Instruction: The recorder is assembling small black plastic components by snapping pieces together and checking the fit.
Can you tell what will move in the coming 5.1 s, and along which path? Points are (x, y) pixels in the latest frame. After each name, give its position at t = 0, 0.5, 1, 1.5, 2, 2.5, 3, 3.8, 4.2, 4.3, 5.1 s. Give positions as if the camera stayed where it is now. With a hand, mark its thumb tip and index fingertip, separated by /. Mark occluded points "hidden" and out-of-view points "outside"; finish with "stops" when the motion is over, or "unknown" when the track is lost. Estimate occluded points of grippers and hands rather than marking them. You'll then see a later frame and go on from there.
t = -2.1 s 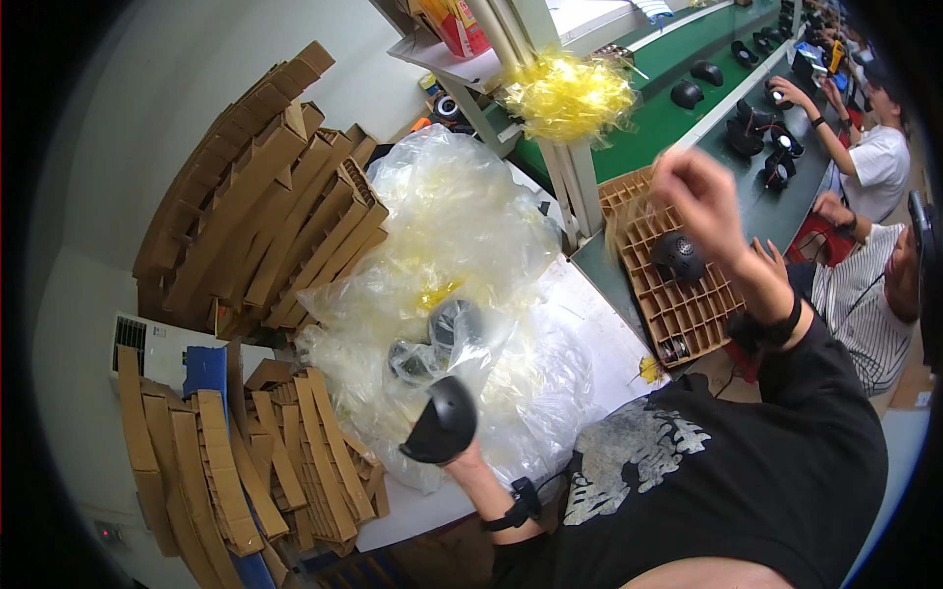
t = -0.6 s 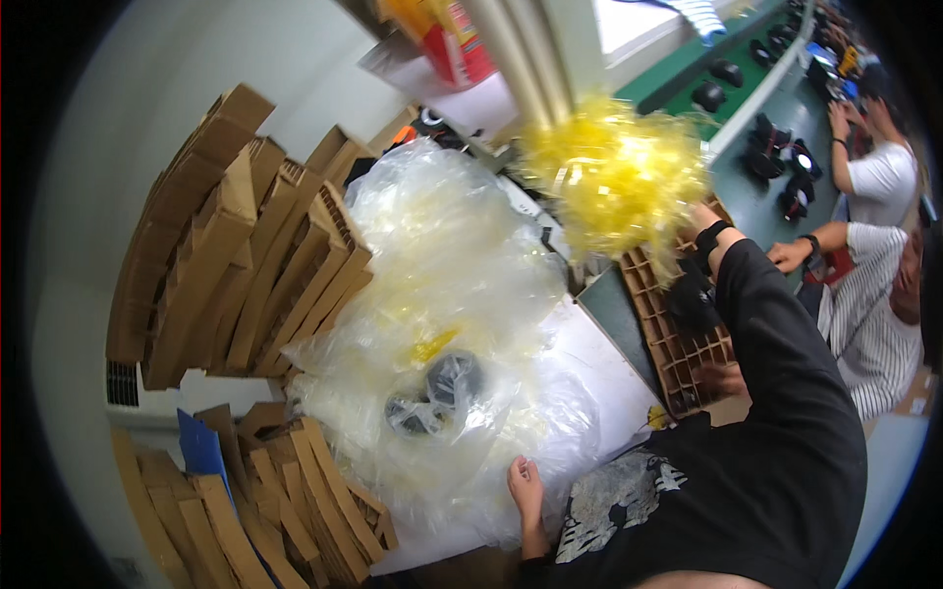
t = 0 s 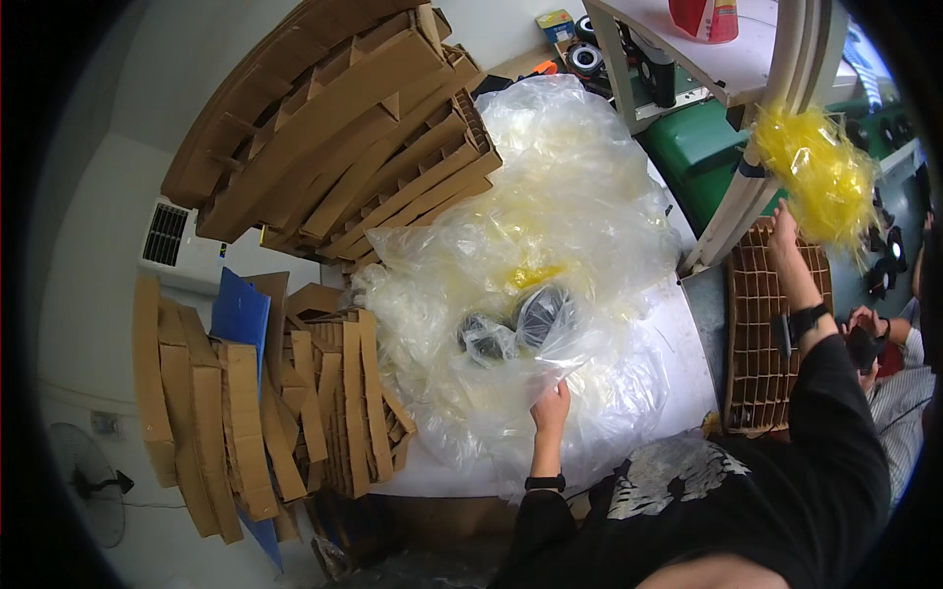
black plastic half shell: (544, 315) (544, 315) (544, 315) (544, 315) (544, 315) (544, 315) (544, 315) (544, 315) (557, 305) (554, 311) (646, 281)
black vented half shell: hidden hidden hidden hidden hidden hidden hidden (550, 330) (555, 309) (551, 314) (636, 278)
clear plastic bag: (545, 368) (533, 390) (529, 402) (533, 378) (528, 366) (526, 356) (536, 350) (532, 358) (519, 365) (521, 373) (550, 375)
left hand: (560, 379)/(551, 371) (540, 354)/(535, 334) (533, 371)/(531, 357) (553, 329)/(556, 317) (546, 338)/(549, 331) (547, 339)/(547, 328) (550, 323)/(548, 320) (486, 311)/(488, 308) (567, 352)/(566, 333) (573, 363)/(567, 339) (554, 359)/(551, 347)
right hand: (778, 206)/(774, 202) (573, 379)/(570, 316) (607, 378)/(600, 377) (568, 323)/(555, 309) (569, 327)/(560, 322) (559, 323)/(557, 319) (571, 301)/(566, 301) (610, 378)/(611, 364) (582, 327)/(575, 316) (570, 315)/(559, 298) (671, 270)/(655, 238)

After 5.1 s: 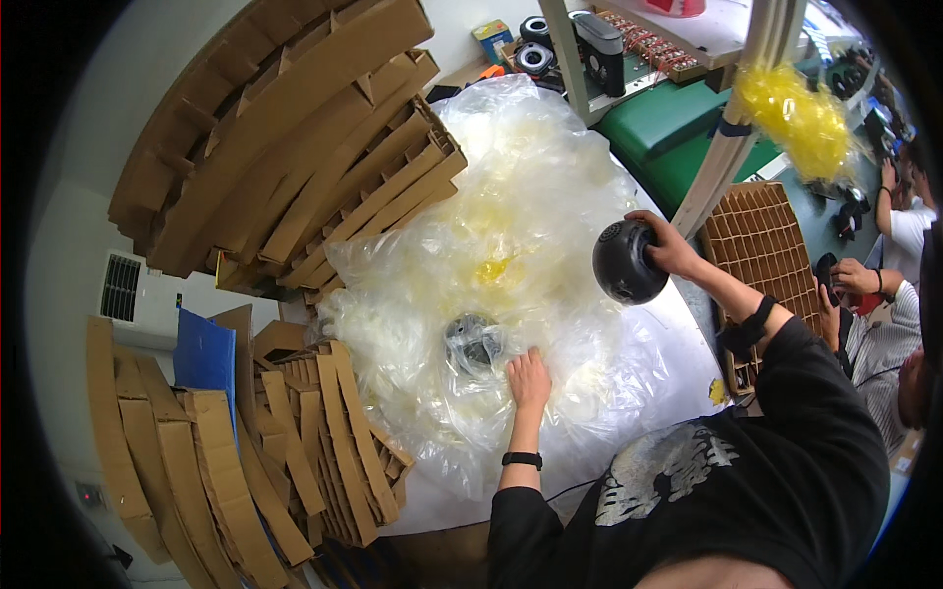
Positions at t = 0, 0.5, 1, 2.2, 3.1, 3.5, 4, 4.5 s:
black plastic half shell: (631, 262) (675, 356) (700, 465) (726, 451) (719, 414) (783, 504) (763, 402) (800, 438)
black vented half shell: (614, 265) (632, 341) (644, 448) (651, 404) (690, 377) (730, 498) (686, 459) (671, 319)
left hand: (542, 365)/(536, 353) (587, 379)/(575, 362) (697, 401)/(700, 391) (668, 454)/(618, 437) (653, 400)/(609, 365) (692, 464)/(652, 403) (579, 404)/(627, 389) (615, 300)/(634, 285)
right hand: (649, 249)/(628, 220) (655, 331)/(641, 307) (652, 395)/(643, 401) (700, 416)/(710, 413) (821, 112)/(821, 129) (741, 504)/(718, 475) (772, 361)/(713, 324) (772, 417)/(750, 387)

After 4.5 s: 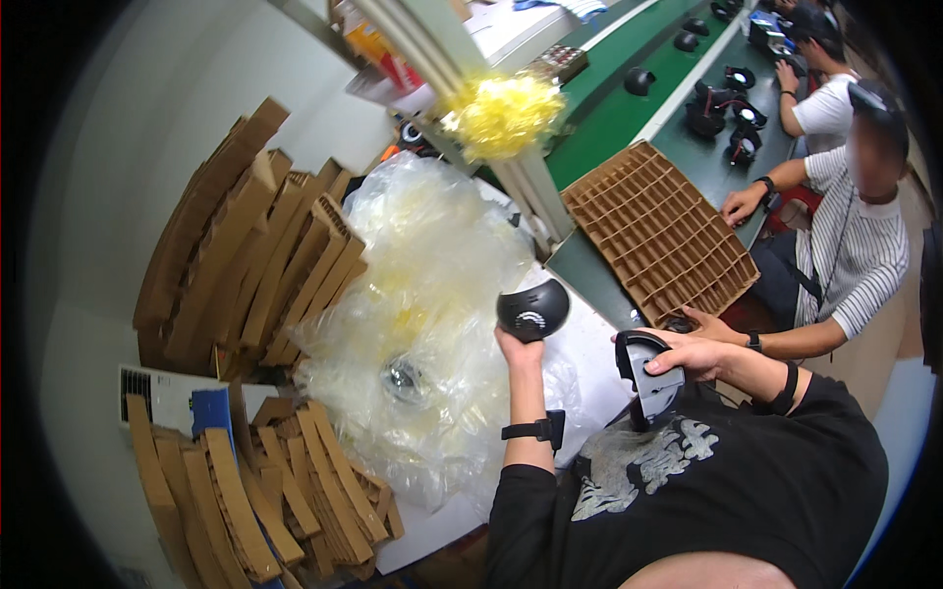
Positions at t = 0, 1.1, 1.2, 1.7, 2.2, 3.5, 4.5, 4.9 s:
black plastic half shell: (650, 377) (615, 286) (614, 257) (592, 159) (598, 140) (569, 144) stops
black vented half shell: (533, 311) hidden hidden (723, 194) stops
clear plastic bag: (464, 412) (464, 412) (464, 412) (464, 412) (464, 412) (464, 412) (435, 394) (445, 402)
left hand: (500, 311)/(513, 293) (567, 279)/(560, 302) (583, 281)/(573, 303) (511, 139)/(473, 140) (537, 221)/(429, 197) (462, 373)/(447, 372) (445, 395)/(437, 388) (419, 383)/(415, 385)
right hand: (645, 366)/(622, 346) (623, 263)/(609, 273) (619, 235)/(606, 244) (605, 139)/(593, 146) (609, 140)/(601, 144) (510, 376)/(487, 360) (445, 337)/(437, 338) (434, 378)/(418, 372)

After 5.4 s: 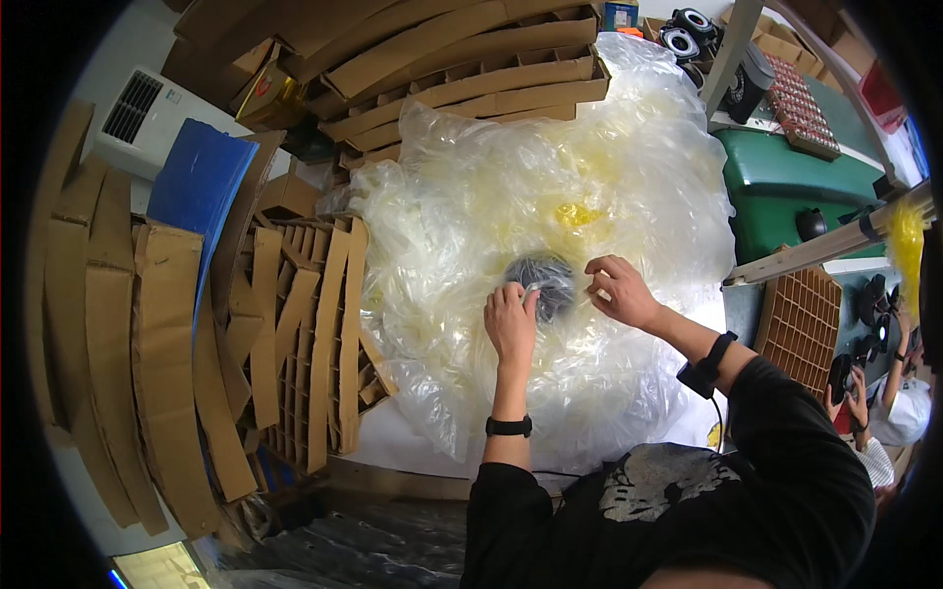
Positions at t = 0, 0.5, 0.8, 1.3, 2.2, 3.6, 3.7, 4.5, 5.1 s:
black plastic half shell: (539, 287) (539, 287) (539, 287) (539, 287) (538, 291) (612, 249) (628, 249) (738, 361) (706, 516)
black vented half shell: hidden hidden hidden hidden (547, 288) (629, 250) (645, 250) (749, 364) (714, 516)
clear plastic bag: (553, 346) (544, 346) (547, 349) (551, 344) (547, 345) (528, 350) (531, 346) (627, 405) (627, 405)
left hand: (536, 292)/(518, 292) (510, 292)/(507, 290) (520, 284)/(513, 285) (535, 276)/(522, 284) (507, 283)/(484, 279) (470, 272)/(466, 296) (461, 263)/(458, 286) (580, 335)/(569, 301) (735, 478)/(739, 444)
right hand: (597, 294)/(595, 288) (547, 321)/(538, 300) (555, 308)/(548, 301) (555, 322)/(558, 319) (569, 305)/(558, 298) (618, 309)/(618, 259) (631, 312)/(632, 262) (749, 416)/(735, 355) (729, 525)/(716, 486)

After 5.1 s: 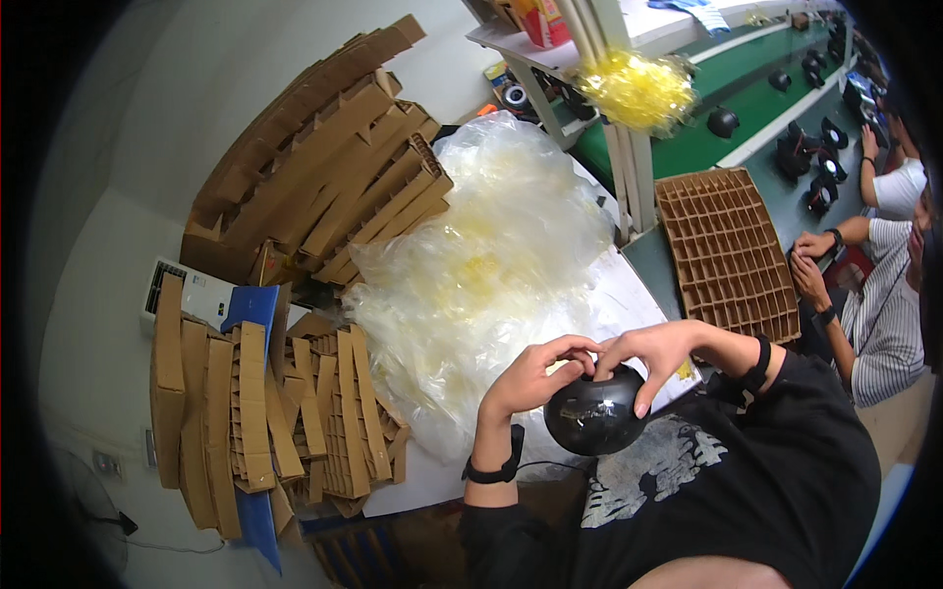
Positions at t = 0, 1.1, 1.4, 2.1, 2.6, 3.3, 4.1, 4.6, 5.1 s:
black plastic half shell: (595, 411) (624, 365) (629, 360) (627, 333) (598, 357) (639, 357) (571, 371) (497, 364) (590, 320)
black vented half shell: (607, 409) (631, 380) (639, 365) (638, 335) (621, 341) (676, 278) (736, 253) stops
left hand: (578, 361)/(586, 340) (599, 329)/(599, 318) (599, 326)/(597, 316) (618, 320)/(614, 295) (577, 361)/(576, 311) (591, 328)/(605, 350) (537, 331)/(548, 354) (468, 366)/(481, 340) (551, 326)/(569, 304)
right hand: (639, 415)/(601, 385) (629, 369)/(632, 363) (648, 321)/(650, 324) (715, 209)/(705, 232) (651, 117)/(669, 71) (688, 252)/(668, 254) (649, 326)/(646, 317) (645, 85)/(661, 70) (623, 354)/(597, 295)

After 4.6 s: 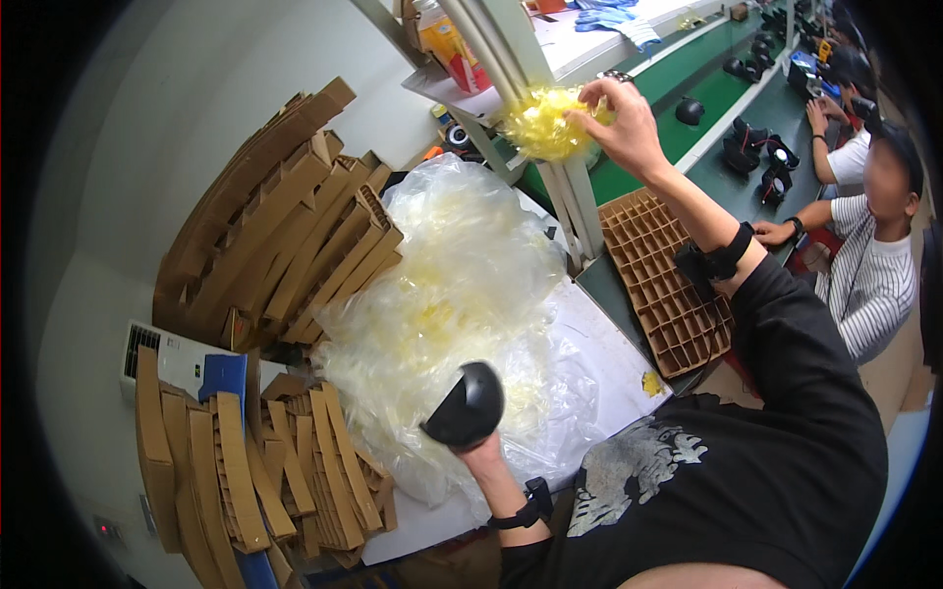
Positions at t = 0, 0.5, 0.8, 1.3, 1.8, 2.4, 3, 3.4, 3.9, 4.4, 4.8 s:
black plastic half shell: (466, 408) (546, 358) (619, 253) (645, 150) (546, 155) (546, 155) (546, 155) (546, 155) (546, 155) (546, 155) hidden
clear plastic bag: (516, 398) (516, 398) (516, 398) (516, 398) (461, 387) (446, 396) (418, 365) (418, 395) (414, 431) (354, 479) (413, 469)
heap of clear and yellowish plastic bags: (445, 277) (445, 277) (445, 277) (445, 277) (445, 277) (445, 277) (445, 277) (445, 277) (445, 277) (412, 315) (403, 341)
left hand: (436, 414)/(445, 388) (509, 369)/(523, 345) (519, 402)/(529, 392) (529, 487)/(533, 482) (554, 461)/(505, 473) (478, 376)/(471, 377) (479, 296)/(473, 300) (482, 355)/(473, 365) (431, 387)/(444, 398) (406, 410)/(393, 416) (455, 360)/(451, 364)
right hand: (571, 119)/(587, 99) (579, 389)/(543, 338) (621, 266)/(626, 234) (635, 145)/(667, 148) (638, 173)/(645, 170) (622, 428)/(619, 413) (619, 443)/(622, 430) (576, 468)/(559, 451) (561, 478)/(546, 477) (423, 293)/(424, 269) (469, 358)/(453, 338)

